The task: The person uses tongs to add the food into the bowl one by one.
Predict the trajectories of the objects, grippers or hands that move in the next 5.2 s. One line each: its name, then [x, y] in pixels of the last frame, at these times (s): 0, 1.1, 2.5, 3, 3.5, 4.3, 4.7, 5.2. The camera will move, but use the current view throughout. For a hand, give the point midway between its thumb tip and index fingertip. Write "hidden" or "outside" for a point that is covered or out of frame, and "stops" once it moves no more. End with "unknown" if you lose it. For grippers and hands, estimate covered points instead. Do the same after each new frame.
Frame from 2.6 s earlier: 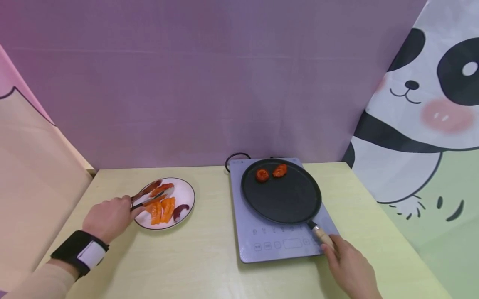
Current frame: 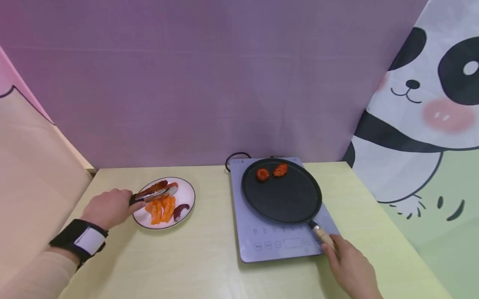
metal tongs with black grips: [150, 195] [151, 195] [155, 194] [161, 191] [161, 191] [150, 196] stops
orange-red chicken wing: [168, 188] [168, 188] [173, 183] [178, 180] [174, 189] [174, 189] [174, 189] [170, 187]
left hand: [139, 209] [142, 210] [143, 209] [151, 204] [149, 207] [141, 211] [138, 211] [137, 211]

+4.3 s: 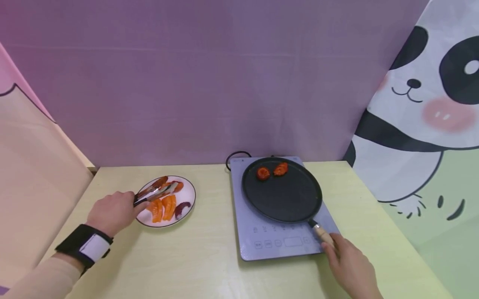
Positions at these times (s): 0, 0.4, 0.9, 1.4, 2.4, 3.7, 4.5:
metal tongs with black grips: [150, 194] [148, 195] [149, 194] [151, 194] [150, 195] [153, 193] [176, 192]
orange-red chicken wing: [174, 186] [174, 186] [171, 185] [170, 185] [169, 184] [169, 181] [195, 178]
left hand: [142, 209] [138, 209] [138, 209] [139, 209] [139, 210] [141, 208] [166, 207]

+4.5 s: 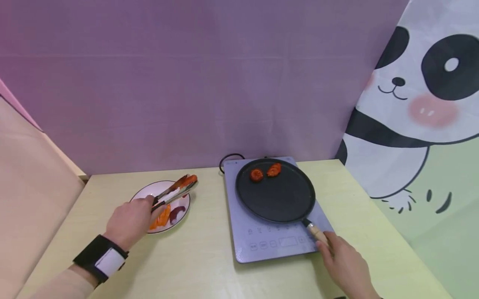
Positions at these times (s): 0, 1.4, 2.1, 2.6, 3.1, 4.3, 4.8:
metal tongs with black grips: [169, 196] [241, 192] [260, 191] [266, 187] [270, 184] [268, 188] [269, 189]
orange-red chicken wing: [188, 181] [258, 182] [276, 183] [281, 180] [283, 177] stops
left hand: [159, 212] [232, 204] [252, 201] [259, 197] [263, 192] [260, 199] [260, 199]

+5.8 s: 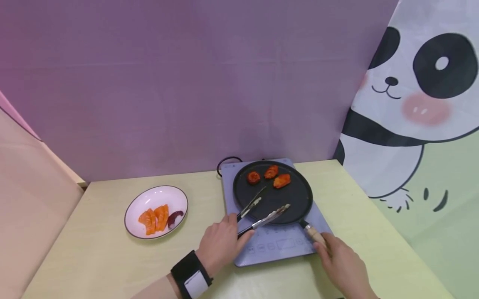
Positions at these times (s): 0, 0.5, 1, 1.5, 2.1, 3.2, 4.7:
metal tongs with black grips: [254, 218] [243, 230] [218, 235] [190, 237] [159, 236] [164, 228] [160, 228]
left hand: [244, 229] [233, 245] [208, 251] [182, 256] [151, 256] [155, 248] [151, 247]

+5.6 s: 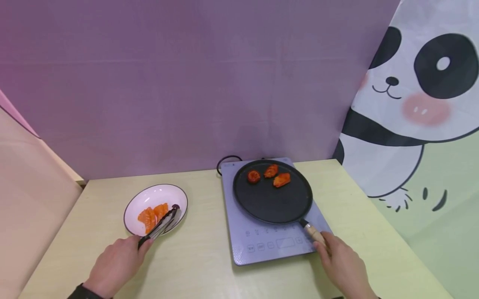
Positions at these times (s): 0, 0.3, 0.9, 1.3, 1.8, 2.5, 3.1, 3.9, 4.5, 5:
metal tongs with black grips: [159, 227] [159, 226] [158, 224] [166, 219] [191, 218] [228, 206] [238, 196] [249, 188] stops
dark red curved octopus tentacle: [173, 210] [173, 211] [174, 205] [182, 198] [209, 197] [245, 190] [252, 184] [259, 180] stops
left hand: [149, 246] [148, 247] [147, 246] [156, 240] [180, 237] [214, 222] [225, 210] [237, 200] [242, 197] [241, 198]

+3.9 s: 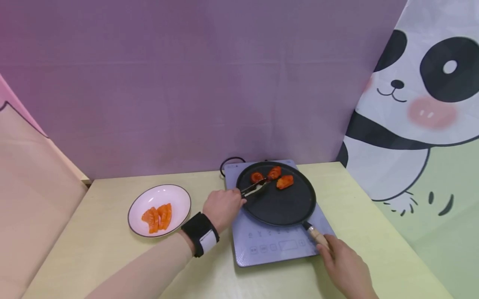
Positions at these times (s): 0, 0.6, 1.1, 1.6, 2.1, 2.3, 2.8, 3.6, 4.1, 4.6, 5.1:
metal tongs with black grips: [252, 189] [256, 189] [256, 189] [253, 192] [252, 195] [252, 195] [252, 195] [250, 195] [242, 200] [230, 215] [204, 225]
dark red curved octopus tentacle: [263, 181] [266, 182] [266, 182] [267, 186] [270, 190] [270, 189] [266, 187] stops
left hand: [240, 201] [245, 198] [244, 199] [241, 204] [241, 207] [241, 207] [242, 209] [240, 209] [234, 213] [218, 231] [193, 243]

